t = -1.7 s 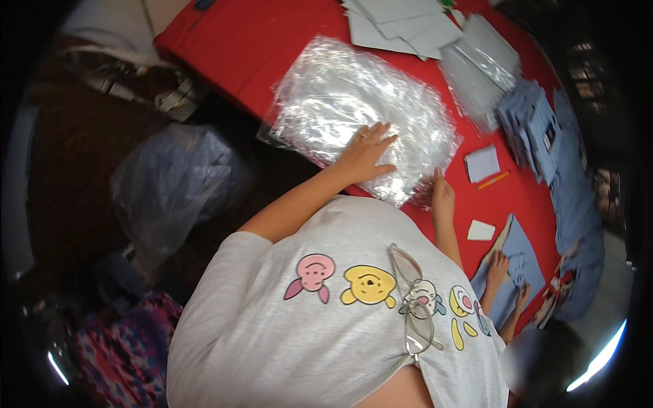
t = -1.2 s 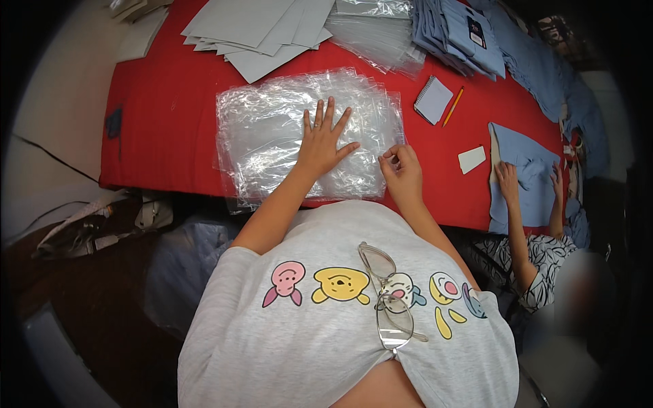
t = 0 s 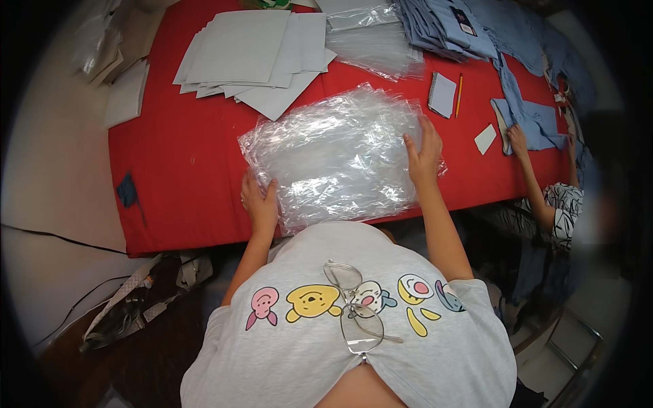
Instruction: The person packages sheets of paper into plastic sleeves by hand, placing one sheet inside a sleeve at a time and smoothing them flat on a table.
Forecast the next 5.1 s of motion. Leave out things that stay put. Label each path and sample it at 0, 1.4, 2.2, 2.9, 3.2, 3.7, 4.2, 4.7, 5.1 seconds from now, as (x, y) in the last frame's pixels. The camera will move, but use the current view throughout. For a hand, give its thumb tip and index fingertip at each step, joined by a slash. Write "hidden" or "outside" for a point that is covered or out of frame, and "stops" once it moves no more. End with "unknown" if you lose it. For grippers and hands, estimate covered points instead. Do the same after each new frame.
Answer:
pile of clear plastic sleeves: (340, 161) (301, 171) (296, 162) stops
stack of white paper sheets: (255, 56) (255, 56) (255, 56) (253, 70) (250, 70) (248, 64) (246, 69) (249, 61) (238, 41)
left hand: (278, 183)/(250, 169) (251, 182)/(239, 174) (242, 99)/(247, 100) (236, 113)/(231, 112) (228, 92)/(216, 100) (217, 76)/(212, 82) (212, 77)/(214, 78) (222, 68)/(218, 72) (210, 63)/(205, 63)
right hand: (401, 137)/(417, 118) (348, 153)/(361, 136) (369, 60)/(375, 51) (274, 34)/(292, 24) (259, 45)/(277, 27) (258, 31)/(259, 37) (253, 46)/(262, 25) (247, 34)/(254, 26) (255, 19)/(252, 6)

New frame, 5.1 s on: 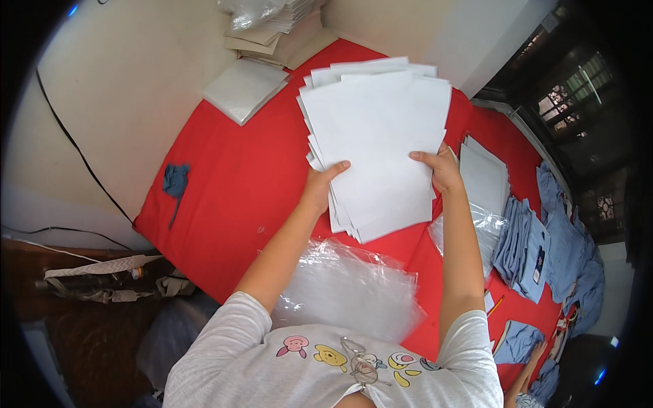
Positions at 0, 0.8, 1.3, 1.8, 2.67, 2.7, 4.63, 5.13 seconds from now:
stack of white paper sheets: (375, 148) (375, 154) (371, 151) (371, 150) (373, 151) (373, 148) (302, 139) (302, 139)
white paper sheet: (484, 181) (484, 181) (484, 181) (484, 181) (484, 181) (484, 181) (489, 178) (324, 337)
clear plastic sleeve: (480, 201) (480, 201) (480, 201) (480, 201) (480, 201) (480, 201) (491, 177) (336, 314)
left hand: (349, 163)/(340, 149) (352, 172)/(326, 131) (348, 173)/(319, 130) (351, 171)/(319, 128) (355, 170)/(319, 127) (353, 170)/(318, 127) (265, 163)/(271, 161) (269, 271)/(290, 269)
right hand: (411, 154)/(416, 133) (411, 165)/(412, 143) (418, 161)/(427, 135) (436, 158)/(437, 147) (347, 165)/(323, 147) (356, 161)/(346, 135) (501, 214)/(500, 208) (387, 331)/(378, 321)

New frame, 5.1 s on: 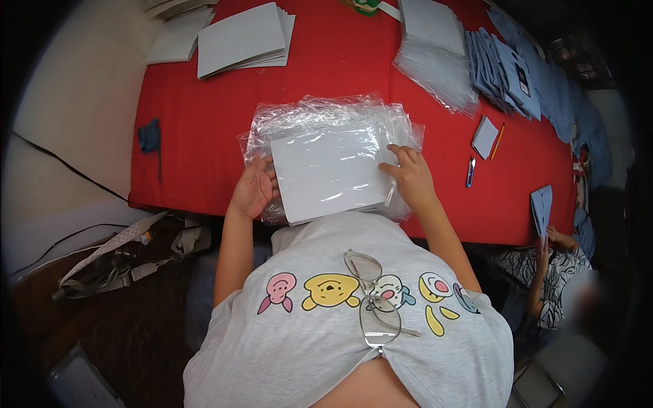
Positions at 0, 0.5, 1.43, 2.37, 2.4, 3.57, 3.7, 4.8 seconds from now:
white paper sheet: (330, 173) (345, 161) (345, 161) (345, 161) (345, 161) (345, 161) (345, 164) (298, 33)
clear plastic sleeve: (341, 172) (345, 166) (350, 153) (356, 152) (357, 152) (357, 156) (355, 157) (350, 153)
left hand: (259, 155)/(280, 150) (342, 177)/(338, 144) (349, 165)/(342, 134) (349, 168)/(344, 134) stops
right hand: (399, 171)/(386, 163) (374, 192)/(386, 182) (401, 175)/(409, 171) (421, 156)/(429, 155) (416, 153)/(424, 152) (398, 161)/(397, 159) (388, 162)/(396, 156) (362, 43)/(360, 35)

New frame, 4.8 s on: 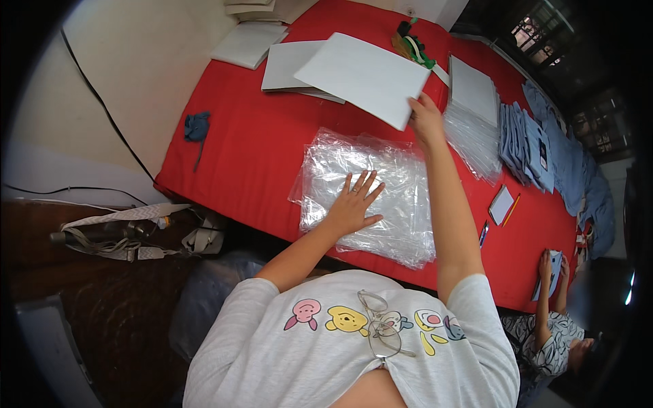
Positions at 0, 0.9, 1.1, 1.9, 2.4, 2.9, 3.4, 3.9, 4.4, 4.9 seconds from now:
white paper sheet: (365, 79) (305, 70) stops
clear plastic sleeve: (372, 199) (372, 199) (372, 199) (381, 203) (389, 206) (389, 206) (391, 205) (382, 206) (381, 208) hidden
white paper sheet: (473, 90) (473, 90) (473, 90) (473, 90) (473, 90) (473, 90) (473, 90) (470, 90) (459, 73) (359, 225)
clear plastic sleeve: (473, 108) (473, 108) (473, 108) (473, 108) (473, 108) (473, 108) (473, 108) (464, 104) (458, 85) (372, 226)
right hand: (412, 99)/(410, 92) (428, 236)/(434, 237) (416, 238)/(419, 233) (417, 256)/(426, 254) (436, 267)/(439, 267) (398, 221)/(413, 198) (471, 171)/(479, 162) (439, 97)/(453, 94) (479, 130)/(473, 115) (411, 243)/(417, 226)

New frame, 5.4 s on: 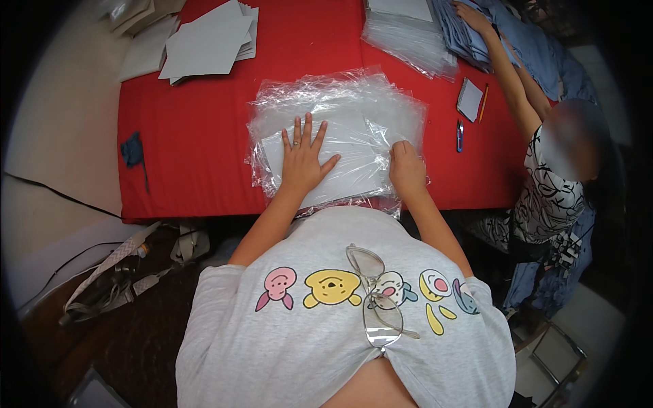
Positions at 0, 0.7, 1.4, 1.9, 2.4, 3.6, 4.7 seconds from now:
white paper sheet: (321, 163) (326, 157) (433, 133) (282, 33) (207, 47) stops
clear plastic sleeve: (337, 160) (340, 155) (338, 142) stops
white paper sheet: (399, 7) (399, 7) (399, 7) (399, 7) (399, 7) (399, 7) outside
clear plastic sleeve: (404, 26) (404, 26) (404, 26) (404, 26) (404, 26) (404, 26) (391, 13)
left hand: (339, 156)/(325, 122) (338, 150)/(321, 117) (341, 150)/(324, 115) (358, 178)/(354, 141) (368, 168)/(368, 132) (377, 132)/(366, 97) (309, 134)/(294, 112)
right hand: (393, 155)/(395, 153) (389, 143)/(383, 142) (472, 130)/(470, 134) (332, 37)/(327, 30) (433, 118)/(432, 111) (375, 202)/(373, 184) (422, 27)/(419, 27)

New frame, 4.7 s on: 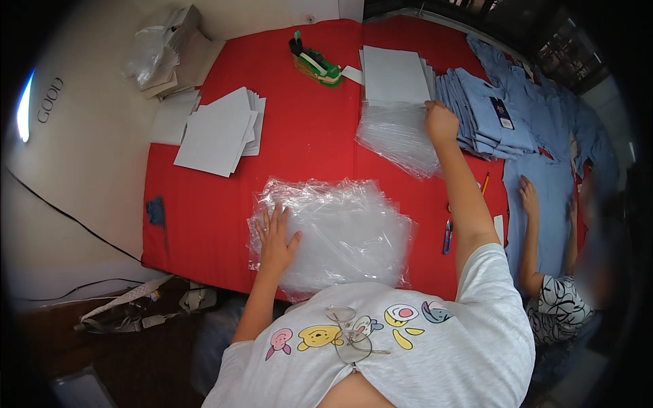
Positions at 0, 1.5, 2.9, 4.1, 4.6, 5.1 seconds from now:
white paper sheet: (395, 75) (359, 239) (359, 239) (435, 265) (304, 170) (205, 151)
clear plastic sleeve: (397, 96) (368, 241) (376, 234) (365, 233) (348, 230) (348, 230)
left hand: (302, 233)/(290, 209) (368, 262)/(372, 230) (369, 258)/(365, 221) (365, 253)/(357, 216) (338, 249)/(329, 221) (323, 247)/(321, 226)
right hand: (432, 109)/(429, 108) (405, 267)/(412, 265) (425, 244)/(422, 239) (471, 264)/(476, 265) (389, 179)/(387, 163) (354, 172)/(371, 142)

